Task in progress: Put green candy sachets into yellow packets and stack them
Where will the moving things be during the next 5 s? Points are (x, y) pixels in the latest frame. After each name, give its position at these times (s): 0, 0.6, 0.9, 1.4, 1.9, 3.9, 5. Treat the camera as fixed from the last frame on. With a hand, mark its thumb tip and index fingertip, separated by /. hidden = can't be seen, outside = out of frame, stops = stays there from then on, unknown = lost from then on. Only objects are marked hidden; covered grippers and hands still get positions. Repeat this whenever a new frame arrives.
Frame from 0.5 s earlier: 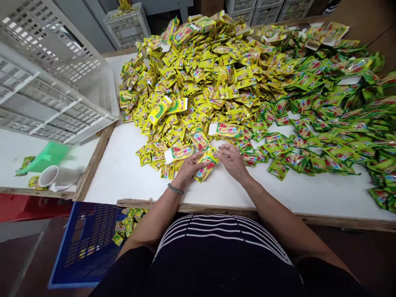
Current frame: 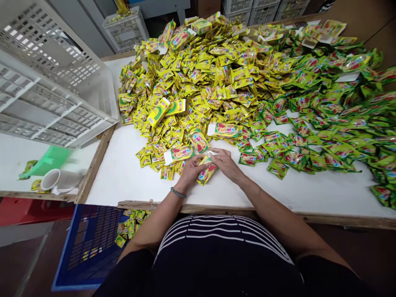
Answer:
yellow candy packet: (207, 168) (205, 165) (206, 168) (208, 168) (205, 168) (214, 188) (214, 188)
green candy sachet: (247, 159) (247, 159) (247, 159) (247, 159) (247, 159) (230, 152) (232, 151)
yellow candy sachet: hidden hidden hidden hidden hidden (216, 155) (226, 154)
left hand: (212, 164)/(207, 155) (211, 163)/(205, 153) (209, 160)/(201, 153) (211, 161)/(205, 154) (207, 158)/(204, 154) (215, 153)/(213, 149) (199, 152)/(206, 134)
right hand: (209, 156)/(206, 162) (211, 159)/(209, 154) (212, 160)/(207, 157) (213, 158)/(211, 157) (210, 163)/(205, 158) (226, 154)/(227, 149) (229, 152)/(228, 151)

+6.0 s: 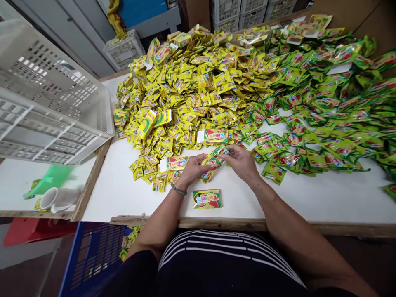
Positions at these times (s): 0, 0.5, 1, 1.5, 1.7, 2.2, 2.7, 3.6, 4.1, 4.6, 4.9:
yellow candy packet: (209, 167) (206, 168) (207, 164) (207, 166) (210, 167) (208, 167) (212, 167) (209, 172) (213, 186) stops
yellow candy packet: (176, 163) (176, 163) (176, 163) (176, 163) (176, 163) (176, 163) (176, 163) (176, 163) (181, 164) (193, 155) (200, 163)
left hand: (219, 167)/(217, 161) (214, 163)/(210, 158) (213, 159)/(206, 150) (212, 158)/(201, 151) (215, 159)/(206, 151) (210, 156)/(207, 150) (215, 160)/(213, 152) (214, 160)/(206, 156) (184, 169)/(182, 158) (184, 159)/(182, 148) (180, 182)/(169, 178)
right hand: (217, 155)/(220, 152) (208, 158)/(209, 161) (211, 156)/(210, 159) (212, 155)/(210, 156) (213, 154)/(212, 155) (215, 160)/(209, 156) (219, 154)/(214, 156) (215, 160)/(210, 162) (229, 165)/(230, 163) unknown

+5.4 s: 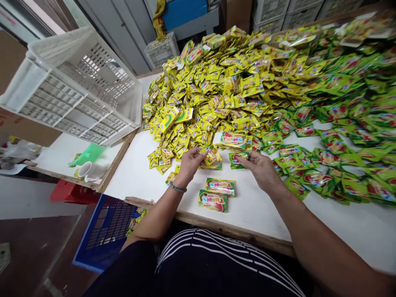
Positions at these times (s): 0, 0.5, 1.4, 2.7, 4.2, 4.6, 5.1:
yellow candy packet: (212, 163) (212, 163) (220, 159) (225, 162) (223, 162) (222, 165) (222, 166)
green candy sachet: (239, 160) (244, 152) (241, 157) (241, 153) hidden hidden hidden
yellow candy sachet: (211, 154) (237, 159) (237, 163) (236, 154) hidden hidden hidden
left hand: (211, 152)/(204, 155) (236, 158)/(226, 156) (203, 159)/(214, 153) (231, 161)/(227, 155) (228, 155)/(221, 147) (227, 158)/(224, 153) (227, 160)/(217, 149)
right hand: (236, 158)/(236, 154) (242, 151)/(245, 148) (241, 154)/(246, 152) (244, 151)/(246, 148) unknown

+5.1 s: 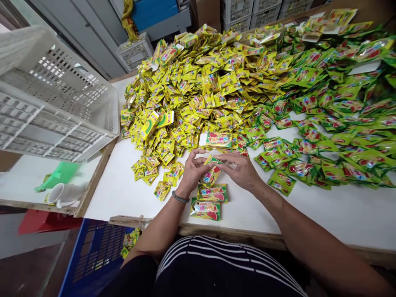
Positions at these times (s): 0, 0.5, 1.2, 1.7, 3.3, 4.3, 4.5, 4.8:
yellow candy packet: (205, 210) (205, 210) (205, 210) (208, 212) (199, 227) stops
yellow candy packet: (212, 193) (212, 193) (212, 193) (219, 197) (203, 212) stops
yellow candy packet: (212, 171) (215, 172) (207, 177) (219, 186) (206, 204) stops
yellow candy packet: (217, 139) (217, 139) (217, 139) (217, 139) (217, 139) (217, 139) (212, 153) (198, 164)
green candy sachet: hidden hidden hidden hidden (238, 151) (244, 145) (234, 153) (215, 166)
yellow candy sachet: hidden hidden hidden hidden (213, 164) (217, 155) (213, 160) (207, 168)
left hand: (216, 164)/(204, 154) (221, 167)/(211, 155) (211, 162)/(206, 155) (222, 206)/(225, 179) (211, 160)/(204, 155) (217, 159)/(214, 158) (213, 155)/(213, 159) (208, 159)/(199, 154)
right hand: (216, 164)/(213, 158) (220, 161)/(219, 159) (214, 168)/(208, 163) (231, 151)/(226, 156) (241, 146)/(240, 146) (236, 143)/(237, 140) unknown

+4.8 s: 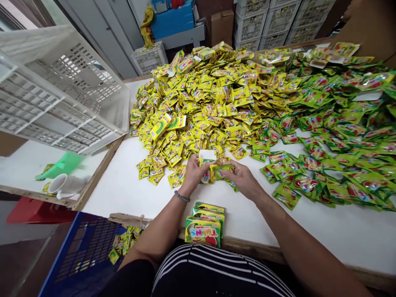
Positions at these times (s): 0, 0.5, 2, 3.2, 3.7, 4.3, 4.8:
yellow candy packet: (207, 167) (221, 180) (217, 180) (216, 176) (220, 177) (212, 180) (217, 195)
yellow candy sachet: (215, 172) (225, 167) hidden hidden hidden hidden hidden
left hand: (217, 164)/(208, 158) (232, 180)/(226, 173) (231, 180)/(225, 176) (226, 175)/(216, 164) (230, 178)/(222, 166) (220, 170)/(214, 161) (222, 168)/(213, 169)
right hand: (220, 169)/(222, 166) (231, 170)/(226, 165) (227, 164)/(227, 167) (220, 167)/(221, 161) (224, 166)/(223, 166) (218, 177)/(213, 172) (232, 180)/(238, 175)

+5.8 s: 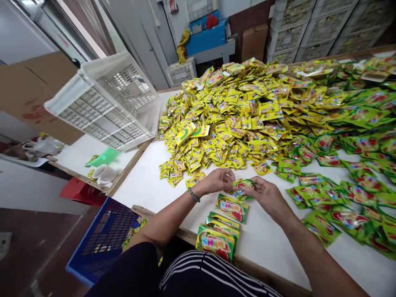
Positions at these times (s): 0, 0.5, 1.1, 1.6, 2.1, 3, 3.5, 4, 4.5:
yellow candy packet: (185, 133) (183, 129) (239, 178) (236, 181) (237, 183) (236, 177) (239, 174) (236, 180) (237, 180)
green candy sachet: (243, 187) (246, 180) (263, 173) (251, 176) (248, 174) hidden hidden hidden hidden
yellow candy sachet: (238, 193) (241, 184) (253, 174) (244, 178) hidden hidden hidden hidden hidden
left hand: (241, 187)/(232, 178) (189, 139)/(181, 130) (245, 188)/(241, 179) (244, 191)/(241, 183) (248, 191)/(244, 184) (243, 174)/(231, 160) (242, 173)/(236, 162) (240, 173)/(238, 169) (241, 175)/(239, 170)
right hand: (241, 186)/(245, 185) (247, 180)/(252, 180) (259, 172)/(266, 173) (249, 172)/(253, 176) (248, 175)/(252, 172) (247, 173)/(246, 169) (249, 173)/(250, 167) (244, 175)/(243, 173) (246, 178)/(244, 174)

